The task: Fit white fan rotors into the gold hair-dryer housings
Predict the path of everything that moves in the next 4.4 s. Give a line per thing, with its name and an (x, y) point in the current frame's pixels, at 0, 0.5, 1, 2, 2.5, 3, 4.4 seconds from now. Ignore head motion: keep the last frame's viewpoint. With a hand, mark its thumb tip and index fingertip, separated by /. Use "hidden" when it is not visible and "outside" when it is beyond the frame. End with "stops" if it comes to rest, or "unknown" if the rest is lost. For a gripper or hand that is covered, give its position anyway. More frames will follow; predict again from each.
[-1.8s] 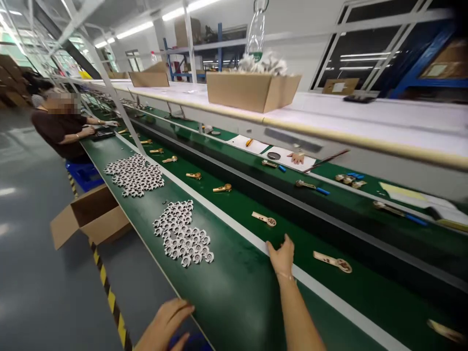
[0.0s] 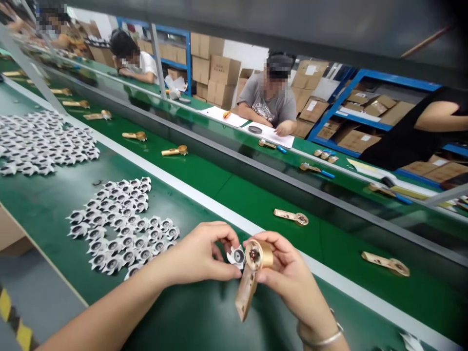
gold hair-dryer housing: (252, 273) (254, 251) (250, 246) (248, 258) (255, 252) (300, 312) (241, 192)
white fan rotor: (236, 256) (243, 255) (243, 245) (241, 254) (244, 255) hidden hidden
gold hair-dryer housing: (291, 216) (291, 216) (291, 216) (291, 216) (291, 216) (291, 216) (192, 217)
left hand: (240, 275)/(237, 254) (247, 279)/(253, 244) (243, 261)/(254, 235) (248, 283)/(246, 238) unknown
right hand: (254, 278)/(257, 239) (250, 280)/(260, 241) (245, 269)/(255, 240) (244, 269)/(250, 244) (232, 260)/(252, 229) (290, 261)/(276, 257) (214, 235)/(215, 238)

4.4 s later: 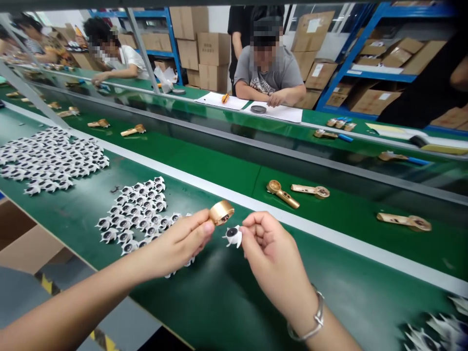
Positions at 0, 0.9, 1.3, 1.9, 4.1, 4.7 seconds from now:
gold hair-dryer housing: (218, 214) (222, 188) (207, 150) (131, 132) stops
white fan rotor: (233, 236) (226, 196) hidden hidden hidden hidden
gold hair-dryer housing: (311, 190) (311, 190) (311, 190) (310, 175) (190, 153) (190, 153)
gold hair-dryer housing: (404, 221) (404, 221) (404, 221) (404, 221) (310, 186) (314, 233)
left hand: (213, 223)/(208, 240) (221, 193)/(214, 201) (218, 152)/(214, 143) (293, 190)/(287, 185) (318, 194)/(315, 186) (343, 258)/(334, 252)
right hand: (242, 229)/(243, 232) (230, 223)/(225, 225) (197, 223)/(196, 223) (310, 221)/(299, 220) unknown

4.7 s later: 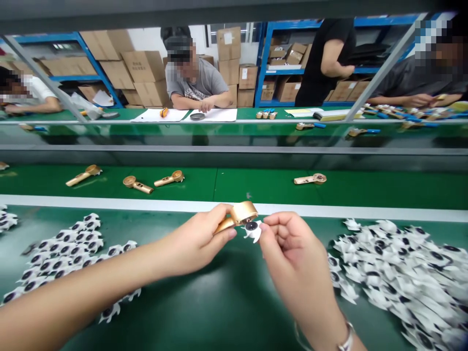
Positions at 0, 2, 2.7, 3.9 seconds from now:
gold hair-dryer housing: (238, 215) (176, 177) stops
gold hair-dryer housing: (310, 179) (241, 168) outside (135, 283)
left hand: (235, 229)/(234, 227) (244, 178)/(242, 174) (47, 312)/(54, 304) (139, 292)/(141, 288)

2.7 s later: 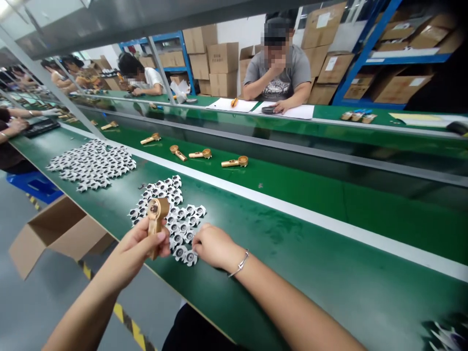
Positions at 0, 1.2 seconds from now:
gold hair-dryer housing: (156, 219) (236, 240)
left hand: (166, 230)/(167, 227) (219, 247)/(219, 245)
right hand: (189, 249)/(191, 241) (247, 242)/(249, 232)

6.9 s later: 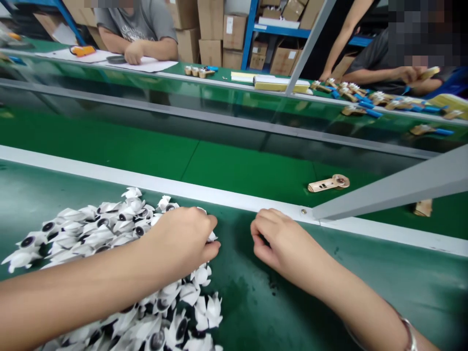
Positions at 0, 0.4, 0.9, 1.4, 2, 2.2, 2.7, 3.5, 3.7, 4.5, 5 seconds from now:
gold hair-dryer housing: (328, 183) (328, 183) (328, 183) (288, 176) (258, 188) (252, 199) (240, 208) (230, 226) (220, 234) (265, 172) (265, 172)
white fan rotor: (211, 235) (228, 236) (239, 246) (221, 219) (210, 197) (208, 195) (205, 202) (194, 230) (194, 236) hidden hidden
left hand: (215, 238)/(203, 239) (228, 246)/(230, 239) (248, 263)/(245, 252) (230, 237)/(230, 218) (219, 213)/(230, 176) (224, 214)/(211, 170) (224, 230)/(203, 195) (222, 279)/(207, 205) (224, 286)/(200, 238) (210, 214)/(219, 214) (215, 224)/(222, 214)
right hand: (262, 235)/(259, 244) (249, 233)/(248, 242) (252, 243)/(250, 253) (277, 171)/(301, 173) (249, 199)/(242, 204) (243, 224)/(236, 211) (242, 237)/(229, 223) (234, 255)/(235, 263) (226, 268)/(229, 280) (289, 231)/(282, 232) (282, 226)/(284, 240)

